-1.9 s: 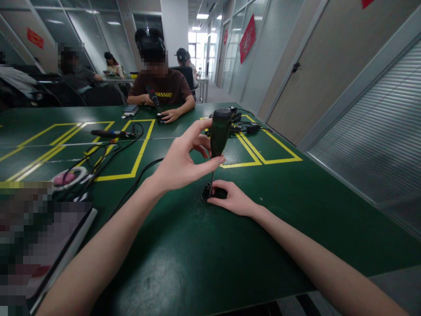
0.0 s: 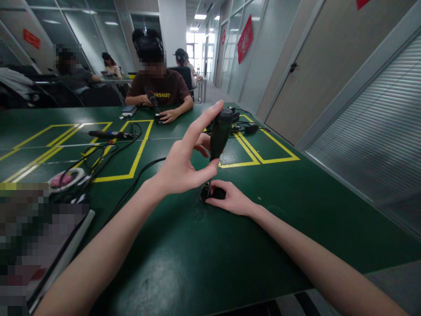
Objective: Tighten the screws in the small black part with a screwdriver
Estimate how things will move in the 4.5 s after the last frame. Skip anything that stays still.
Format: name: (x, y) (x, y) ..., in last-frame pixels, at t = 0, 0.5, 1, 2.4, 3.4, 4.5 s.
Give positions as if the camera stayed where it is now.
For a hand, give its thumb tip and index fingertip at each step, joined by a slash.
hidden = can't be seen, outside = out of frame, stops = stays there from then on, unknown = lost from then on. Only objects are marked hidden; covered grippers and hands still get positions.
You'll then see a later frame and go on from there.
left hand: (225, 165)/(226, 100) (225, 165)/(222, 98) (227, 168)/(220, 99) (219, 166)/(223, 103) (225, 169)/(222, 106) (231, 172)/(214, 167)

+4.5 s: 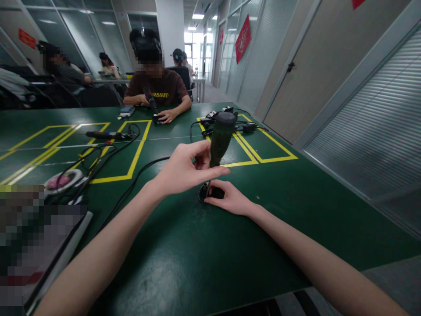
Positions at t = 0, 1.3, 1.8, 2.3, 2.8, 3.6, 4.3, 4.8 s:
left hand: (229, 172)/(213, 167) (216, 170)/(224, 160) (219, 171)/(221, 162) (217, 172)/(216, 161) (217, 172)/(213, 160) (219, 174)/(210, 161) (218, 175)/(209, 159) (219, 175)/(210, 164)

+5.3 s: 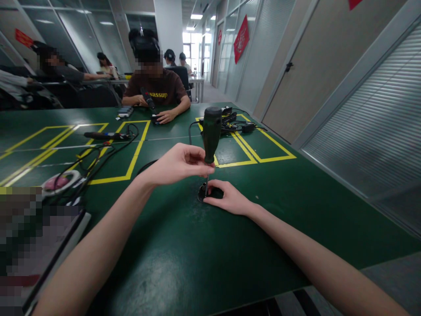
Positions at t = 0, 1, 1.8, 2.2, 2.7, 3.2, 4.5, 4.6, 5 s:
left hand: (216, 175)/(207, 171) (213, 175)/(208, 170) (214, 174)/(206, 170) (214, 175)/(206, 169) (215, 176)/(206, 169) (217, 178)/(207, 168) (214, 172)/(207, 162) stops

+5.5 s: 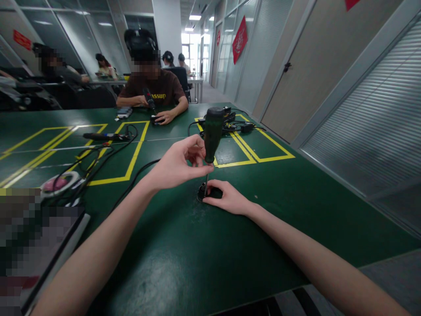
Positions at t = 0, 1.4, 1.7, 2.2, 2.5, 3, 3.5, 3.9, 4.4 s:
left hand: (215, 171)/(205, 159) (216, 172)/(205, 156) (217, 172)/(204, 157) (218, 171)/(206, 159) (221, 173)/(205, 157) (222, 174)/(205, 156) (224, 174)/(208, 157) (221, 173)/(207, 159) (219, 171)/(209, 159)

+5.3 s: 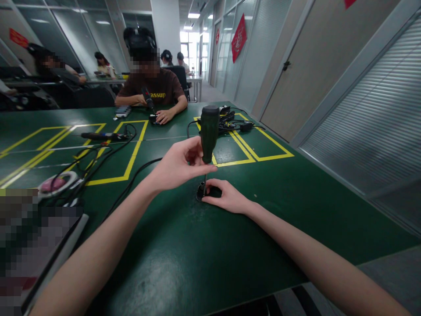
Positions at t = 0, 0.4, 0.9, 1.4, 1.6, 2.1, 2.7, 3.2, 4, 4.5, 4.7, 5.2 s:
left hand: (222, 171)/(207, 160) (220, 170)/(205, 161) (220, 170)/(199, 164) (216, 170)/(211, 158) (215, 171)/(209, 161) (216, 172)/(205, 158) (216, 172)/(206, 159) (218, 172)/(206, 156) (219, 173)/(209, 158) (217, 175)/(210, 164) (213, 172)/(210, 162) (216, 174)/(205, 160)

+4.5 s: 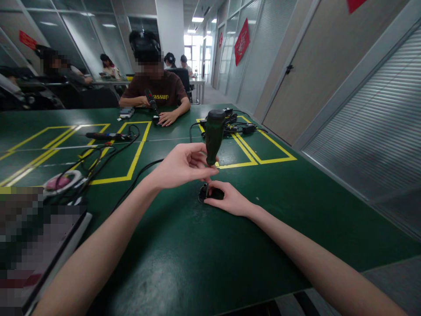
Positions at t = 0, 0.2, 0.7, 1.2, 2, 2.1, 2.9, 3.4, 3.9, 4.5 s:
left hand: (220, 177)/(213, 166) (216, 174)/(213, 164) (219, 176)/(208, 162) (218, 175)/(210, 164) (218, 176)/(206, 160) (218, 175)/(209, 157) (220, 176)/(207, 162) (216, 176)/(214, 163) (218, 177)/(210, 164) (220, 177)/(207, 160)

